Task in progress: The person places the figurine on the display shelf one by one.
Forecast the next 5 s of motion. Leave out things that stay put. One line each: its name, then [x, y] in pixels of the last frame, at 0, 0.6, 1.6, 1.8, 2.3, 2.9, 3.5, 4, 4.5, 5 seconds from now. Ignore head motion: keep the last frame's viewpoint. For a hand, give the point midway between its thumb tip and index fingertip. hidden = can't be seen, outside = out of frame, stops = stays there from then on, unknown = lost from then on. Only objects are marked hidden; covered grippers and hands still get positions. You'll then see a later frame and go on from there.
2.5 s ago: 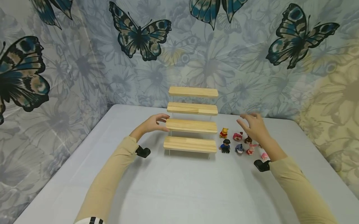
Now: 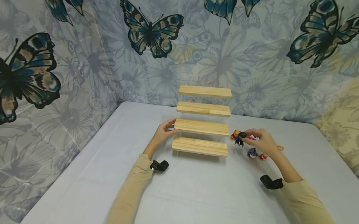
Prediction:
toy man with black cap and blue shirt: [240, 139] [238, 127] [227, 102] [221, 98] [204, 86] [185, 85] stops
right hand: [248, 136] [247, 123] [236, 97] [229, 92] [210, 80] [191, 78] [193, 79] [197, 78] [213, 84] [239, 105]

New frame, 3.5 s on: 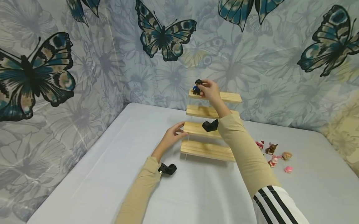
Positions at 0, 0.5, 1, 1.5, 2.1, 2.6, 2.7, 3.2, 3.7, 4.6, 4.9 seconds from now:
right hand: [203, 83] [208, 82] [225, 88] [250, 110] [267, 128] [269, 144] [269, 147] [266, 158] [266, 158] [265, 159] [265, 155]

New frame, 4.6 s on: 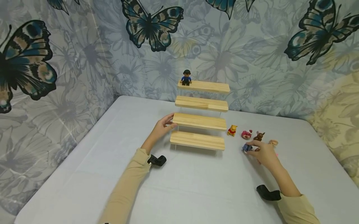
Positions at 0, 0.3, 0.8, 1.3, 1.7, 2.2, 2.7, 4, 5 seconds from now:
blue and white shark figurine: [247, 148] [246, 144] [250, 133] [245, 114] [239, 100] [228, 88] [215, 82] [199, 81] [200, 81]
right hand: [252, 148] [252, 144] [259, 132] [254, 111] [247, 95] [237, 82] [223, 75] [205, 75] [211, 75]

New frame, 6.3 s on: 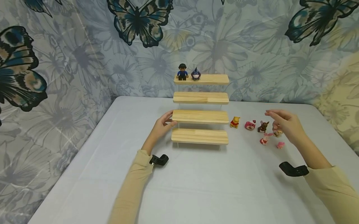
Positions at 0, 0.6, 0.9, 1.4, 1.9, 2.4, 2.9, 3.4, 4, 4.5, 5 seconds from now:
pink Piglet figurine: [265, 139] [265, 139] [265, 139] [265, 138] [264, 138] [262, 129] [250, 113] [240, 102] [229, 94] [221, 81] [209, 75]
right hand: [272, 113] [273, 131] [270, 134] [270, 136] [269, 135] [268, 127] [254, 110] [247, 98] [235, 89] [228, 77] [215, 69]

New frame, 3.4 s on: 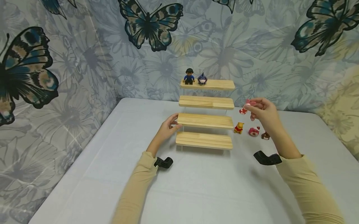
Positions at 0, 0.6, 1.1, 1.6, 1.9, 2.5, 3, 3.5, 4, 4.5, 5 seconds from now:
pink Piglet figurine: [246, 108] [236, 99] [228, 86] [216, 80] stops
right hand: [252, 104] [242, 95] [235, 82] [222, 74] [219, 73] [219, 74] [220, 73] [224, 74] [238, 82] [260, 94] [292, 115]

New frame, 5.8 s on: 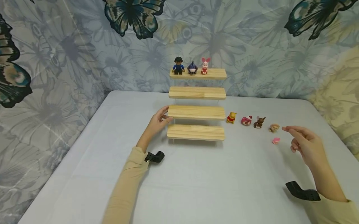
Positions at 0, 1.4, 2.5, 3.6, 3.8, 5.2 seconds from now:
tiny bright pink figurine: [276, 141] [277, 139] [275, 137] [274, 125] [271, 121] [244, 71]
right hand: [294, 130] [282, 141] [281, 138] [281, 126] [278, 122] [249, 71]

